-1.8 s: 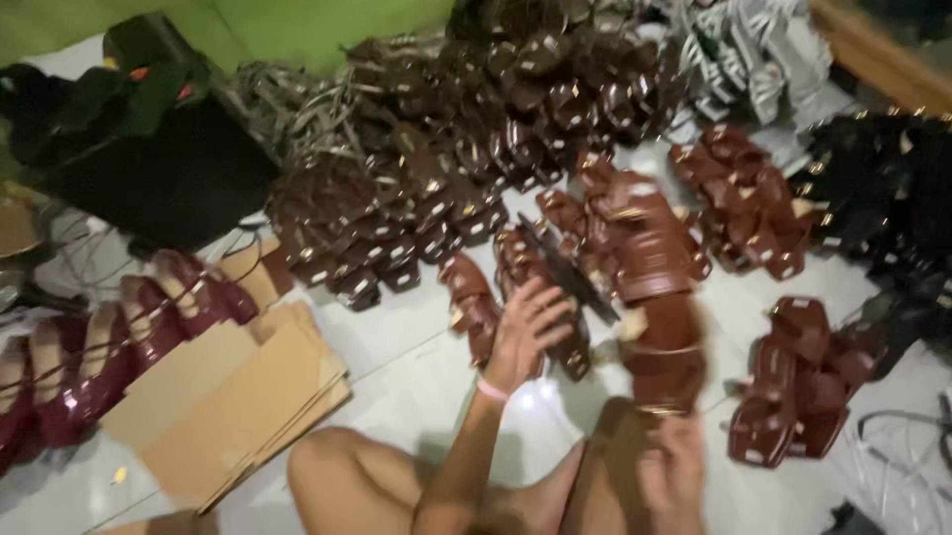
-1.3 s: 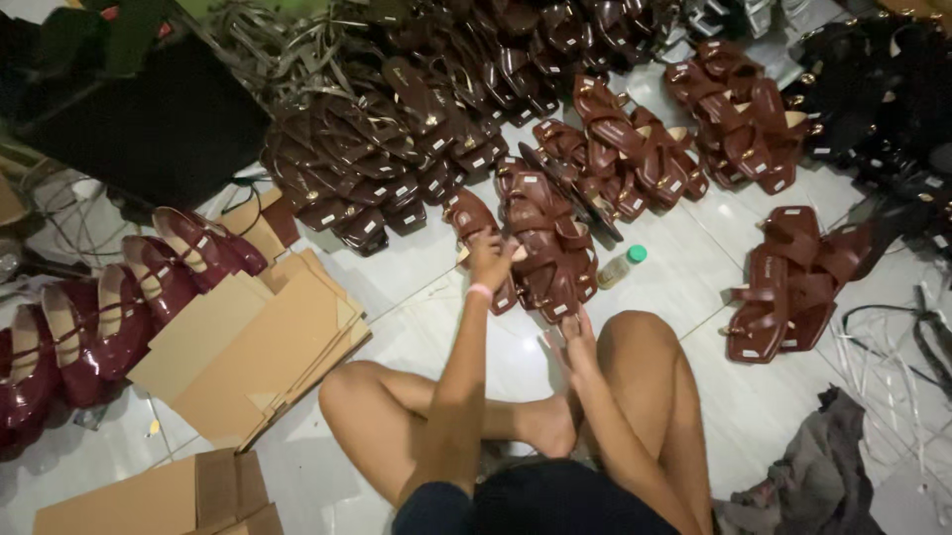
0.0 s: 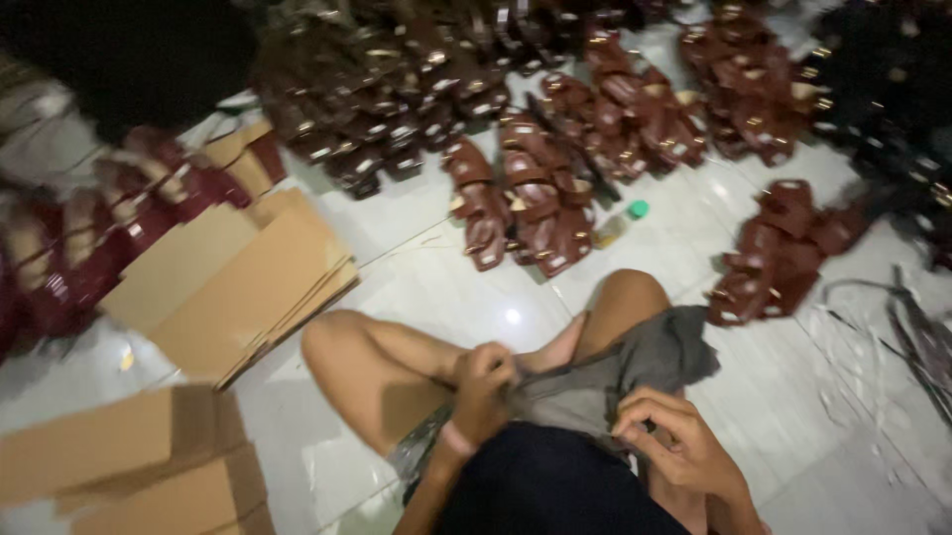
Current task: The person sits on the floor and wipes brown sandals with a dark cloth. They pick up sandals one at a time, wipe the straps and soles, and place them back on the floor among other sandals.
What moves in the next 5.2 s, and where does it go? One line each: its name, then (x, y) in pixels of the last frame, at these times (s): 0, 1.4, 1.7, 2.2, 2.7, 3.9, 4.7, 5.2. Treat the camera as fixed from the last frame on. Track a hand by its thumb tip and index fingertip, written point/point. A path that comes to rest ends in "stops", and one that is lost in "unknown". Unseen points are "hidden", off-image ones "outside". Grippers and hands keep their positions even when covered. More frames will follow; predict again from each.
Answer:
brown strappy sandal: (476, 204) (476, 204) (476, 204) (476, 204) (476, 204) (476, 204) (478, 208) (428, 286)
dark grey cloth: (595, 383) (540, 347) (529, 367) (470, 385) (434, 377) (486, 403) (560, 300) (574, 309)
clear bottle with green cap: (620, 223) (620, 223) (620, 223) (620, 223) (620, 223) (620, 223) (630, 202) (656, 216)
left hand: (528, 389)/(520, 374) (541, 379)/(542, 370) (508, 395)/(497, 386) (389, 448)/(363, 435) (495, 401)/(481, 366) (585, 396)/(582, 384) (490, 163)/(487, 174) (429, 290)/(425, 264)
right hand: (626, 431)/(629, 431) (559, 389)/(558, 351) (563, 378)/(571, 354) (548, 395)/(550, 349) (544, 352)/(527, 329) (647, 426)/(655, 376) (616, 211)/(644, 208) (695, 210)/(711, 235)

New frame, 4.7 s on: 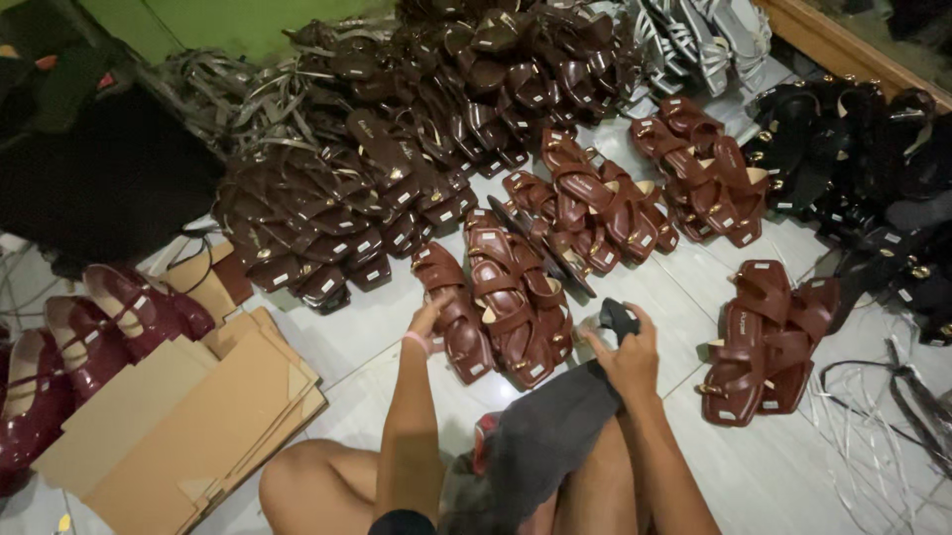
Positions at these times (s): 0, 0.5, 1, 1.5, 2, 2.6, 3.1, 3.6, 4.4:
brown strappy sandal: (454, 312) (389, 420) (336, 499) outside (356, 491) (398, 489) (389, 491) (388, 489) (404, 490)
dark grey cloth: (538, 434) (559, 427) (545, 439) (554, 430) (554, 425) (504, 467) (508, 468) (499, 470) (503, 461)
clear bottle with green cap: (598, 331) (629, 338) (678, 400) (619, 400) (564, 382) stops
left hand: (455, 285)/(454, 291) (394, 438)/(384, 417) (321, 483)/(330, 455) outside/(257, 480) (304, 496)/(360, 445) (367, 490)/(398, 461) (359, 495)/(398, 464) (354, 505)/(389, 465) (375, 504)/(398, 464)
right hand: (588, 331)/(616, 327) (670, 321)/(692, 343) (706, 368)/(683, 341) (697, 344)/(733, 361) (631, 362)/(645, 368) outside/(444, 534) outside outside/(428, 532) (423, 531)/(438, 525)

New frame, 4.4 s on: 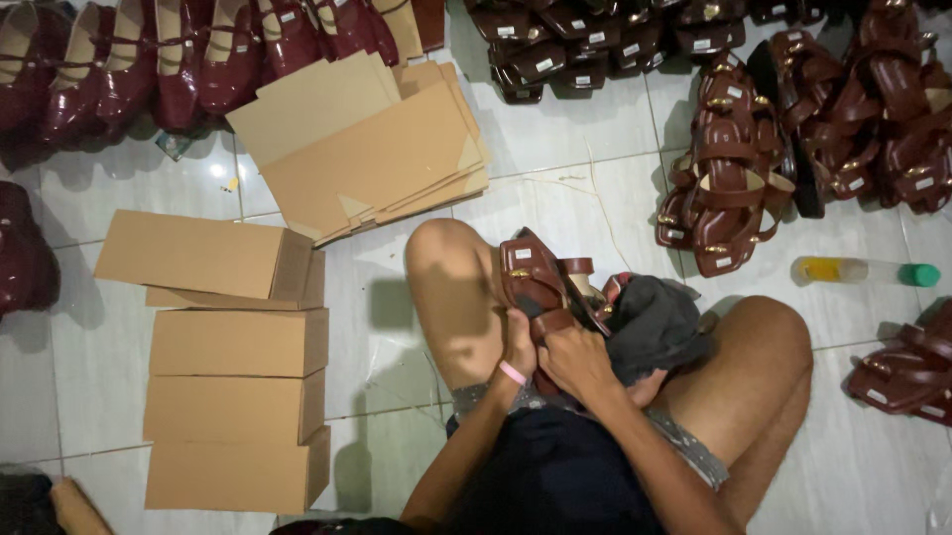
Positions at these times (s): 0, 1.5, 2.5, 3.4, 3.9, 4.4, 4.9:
brown strappy sandal: (537, 305) (539, 306) (540, 315) (536, 308) (541, 310) (537, 323) (543, 341)
dark grey cloth: (652, 327) (655, 329) (658, 335) (649, 334) (654, 332) (659, 332) (699, 330)
left hand: (509, 303)/(533, 281) (501, 296)/(542, 281) (508, 298)/(540, 284) (510, 303)/(533, 283) (514, 309)/(528, 286) (489, 307)/(553, 304) (474, 311)/(564, 324)
right hand: (542, 347)/(556, 348) (556, 355)/(569, 357) (566, 377)/(583, 375) (546, 354)/(552, 355) (547, 353)/(557, 350) (603, 369)/(607, 364) (893, 320)/(917, 319)

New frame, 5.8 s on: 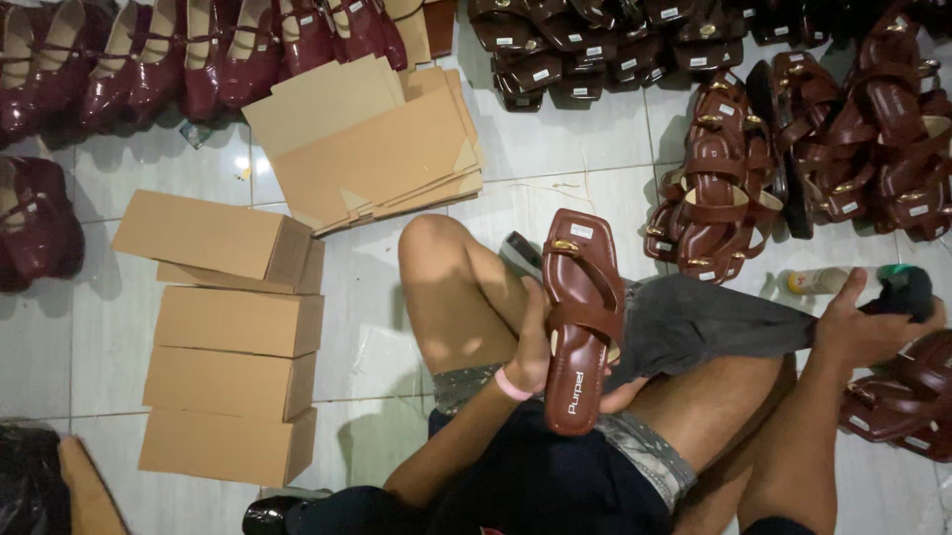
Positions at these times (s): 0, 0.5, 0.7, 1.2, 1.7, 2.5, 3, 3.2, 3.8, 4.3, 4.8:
brown strappy sandal: (580, 320) (592, 317) (587, 317) (576, 341) (567, 351) (509, 378) (497, 369) (497, 368) (501, 374) stops
dark grey cloth: (699, 325) (709, 326) (709, 327) (712, 325) (708, 328) (638, 347) (630, 349) (632, 346) (636, 337) stops
clear bottle with green cap: (840, 281) (885, 325) (937, 358) (904, 330) (837, 307) (836, 318) stops
left hand: (523, 281)/(607, 298) (563, 317)/(598, 288) (570, 323)/(593, 289) (544, 326)/(596, 302) (526, 353)/(566, 295) (495, 385)/(487, 350) (476, 395)/(467, 360) (489, 406)/(468, 362) (500, 425)/(468, 366) (508, 432)/(467, 367) (508, 429)/(473, 373)
right hand: (859, 283)/(932, 293) outside/(918, 346) (937, 369)/(917, 342) outside/(931, 358) (854, 308)/(866, 313) (552, 415)/(567, 413) (533, 419)/(542, 410) (528, 405)/(539, 397) (553, 395)/(558, 388) (541, 402)/(545, 395) (547, 406)/(553, 402)

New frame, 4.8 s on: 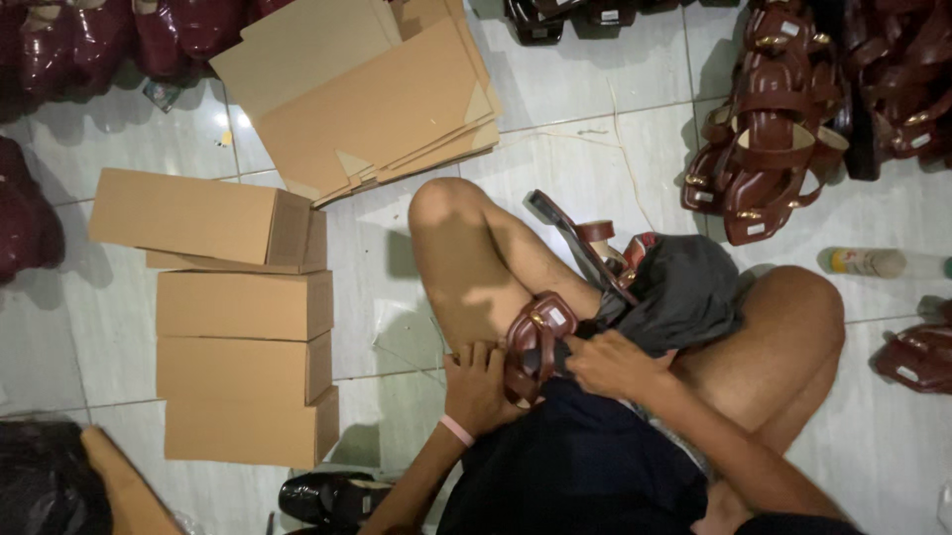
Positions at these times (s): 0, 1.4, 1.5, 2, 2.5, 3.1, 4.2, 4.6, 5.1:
brown strappy sandal: (535, 346) (529, 345) (530, 345) (528, 347) (529, 343) (527, 346) (531, 344) (530, 345) (565, 317)
left hand: (542, 400)/(502, 344) (534, 398)/(496, 345) (534, 398)/(495, 347) (533, 398)/(494, 348) (534, 397)/(496, 348) (535, 400)/(492, 344) (535, 402)/(498, 348) (539, 413)/(492, 347) (550, 344)/(544, 315)
right hand: (581, 372)/(586, 367) (600, 384)/(607, 376) (599, 376)/(609, 372) (599, 373)/(604, 363) (594, 371)/(603, 362) (585, 393)/(592, 384) (593, 342)/(604, 340) (594, 364)/(599, 355) (602, 348)/(616, 324)

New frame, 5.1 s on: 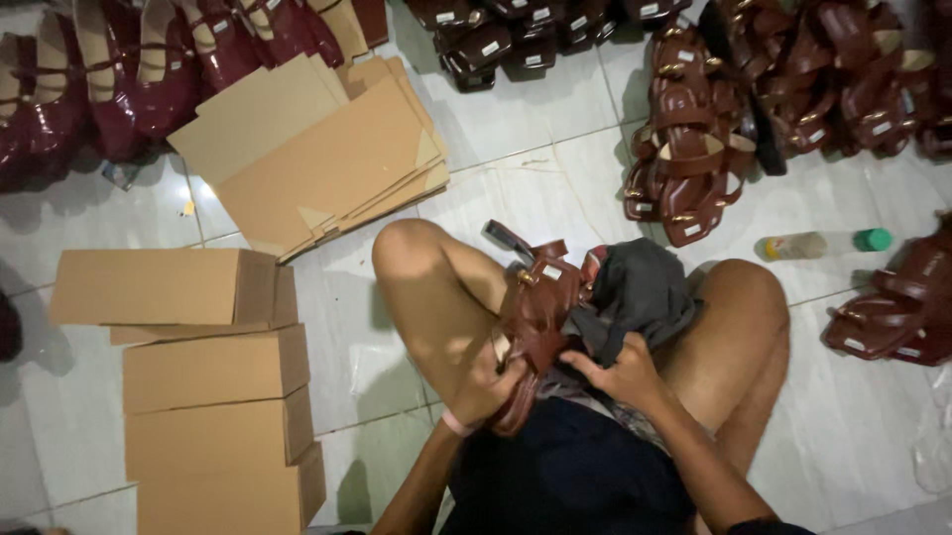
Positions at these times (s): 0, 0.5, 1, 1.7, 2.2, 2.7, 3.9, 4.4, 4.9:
brown strappy sandal: (533, 334) (558, 326) (560, 323) (566, 324) (584, 322) (584, 318) (528, 205) (542, 186) (564, 180)
brown strappy sandal: (528, 251) (528, 251) (528, 251) (528, 251) (528, 251) (528, 251) (528, 251) (528, 251) (689, 334)
dark grey cloth: (637, 299) (645, 305) (640, 307) (645, 301) (657, 309) (649, 299) (648, 307) (677, 291) (701, 287)
left hand: (523, 362)/(513, 335) (550, 336)/(554, 314) (557, 332)/(562, 317) (559, 345)/(550, 306) (575, 361)/(562, 319) (556, 357)/(551, 332) (498, 216)/(497, 199) (526, 266)/(533, 248) (579, 378)/(585, 335)
right hand: (568, 357)/(578, 334) (603, 369)/(607, 364) (602, 393)/(625, 381) (612, 369)/(631, 357) (621, 363)/(641, 360) (645, 336)/(624, 319) (714, 325)/(729, 323) (834, 239)/(873, 243) (849, 246)/(866, 253)

